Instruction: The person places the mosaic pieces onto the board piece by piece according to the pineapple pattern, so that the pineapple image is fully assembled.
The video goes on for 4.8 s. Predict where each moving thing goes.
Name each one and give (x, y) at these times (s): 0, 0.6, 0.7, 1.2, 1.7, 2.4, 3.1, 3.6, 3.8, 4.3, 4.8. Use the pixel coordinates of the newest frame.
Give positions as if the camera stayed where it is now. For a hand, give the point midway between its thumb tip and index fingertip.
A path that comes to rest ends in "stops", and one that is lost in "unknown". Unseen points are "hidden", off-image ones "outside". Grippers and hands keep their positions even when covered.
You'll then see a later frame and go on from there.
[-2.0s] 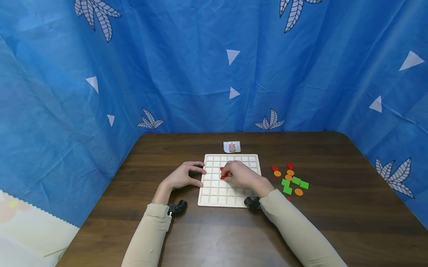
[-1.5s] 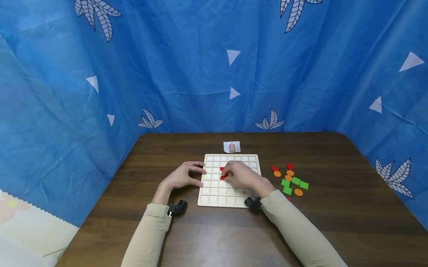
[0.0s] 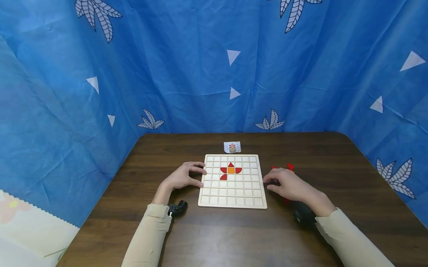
orange round piece: hidden hidden hidden (298, 193) (285, 186) (258, 177) (232, 175) stops
right hand: (266, 188) (289, 192) (291, 193) (296, 196) (284, 189) (256, 181) (230, 178) (229, 180) (228, 180) (237, 183) (256, 188)

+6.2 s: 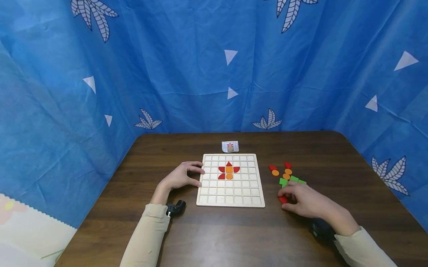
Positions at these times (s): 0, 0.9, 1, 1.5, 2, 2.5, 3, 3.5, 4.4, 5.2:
red quarter-circle piece: (283, 200) (275, 192) (271, 188) (247, 176) (239, 175) stops
right hand: (281, 206) (273, 195) (269, 193) (245, 181) (236, 179) (235, 180) (242, 181) (256, 183) (292, 180) (288, 173)

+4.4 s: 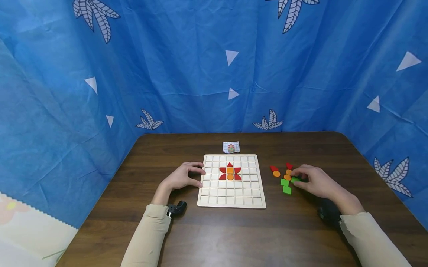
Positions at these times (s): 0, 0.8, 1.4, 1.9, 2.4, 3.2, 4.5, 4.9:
orange round piece: (289, 172) (289, 172) (290, 171) (280, 169) (250, 171) (223, 182) stops
right hand: (293, 181) (289, 174) (290, 174) (278, 172) (249, 175) (220, 186) (245, 187) (265, 188)

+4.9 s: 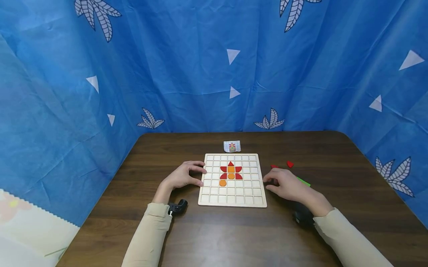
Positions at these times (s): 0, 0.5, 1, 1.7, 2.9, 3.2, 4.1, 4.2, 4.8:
green square piece: (288, 189) (288, 189) (288, 190) (278, 186) (234, 181) stops
right hand: (266, 187) (286, 191) (291, 196) (280, 191) (234, 184) (233, 186) (244, 185) (253, 183) (281, 176)

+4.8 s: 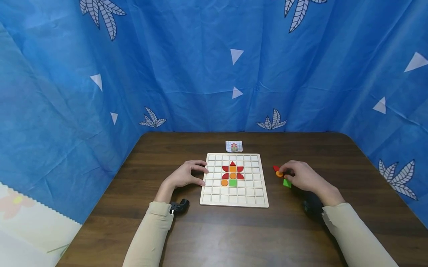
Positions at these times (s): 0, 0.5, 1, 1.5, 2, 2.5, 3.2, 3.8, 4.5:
orange round piece: (288, 177) (288, 177) (288, 178) (283, 175) (265, 173) (243, 179) (241, 183) stops
right hand: (283, 177) (288, 181) (286, 181) (282, 177) (263, 176) (241, 182) (240, 187) (254, 186) (274, 186)

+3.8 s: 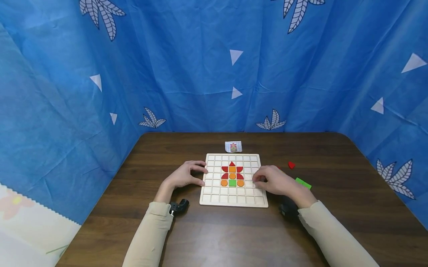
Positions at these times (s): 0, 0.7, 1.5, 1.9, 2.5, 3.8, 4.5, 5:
green square piece: (285, 183) (285, 183) (284, 186) (272, 182) (248, 181) (224, 191) stops
right hand: (254, 186) (274, 186) (281, 189) (270, 185) (244, 184) (222, 196) (238, 192) (260, 183)

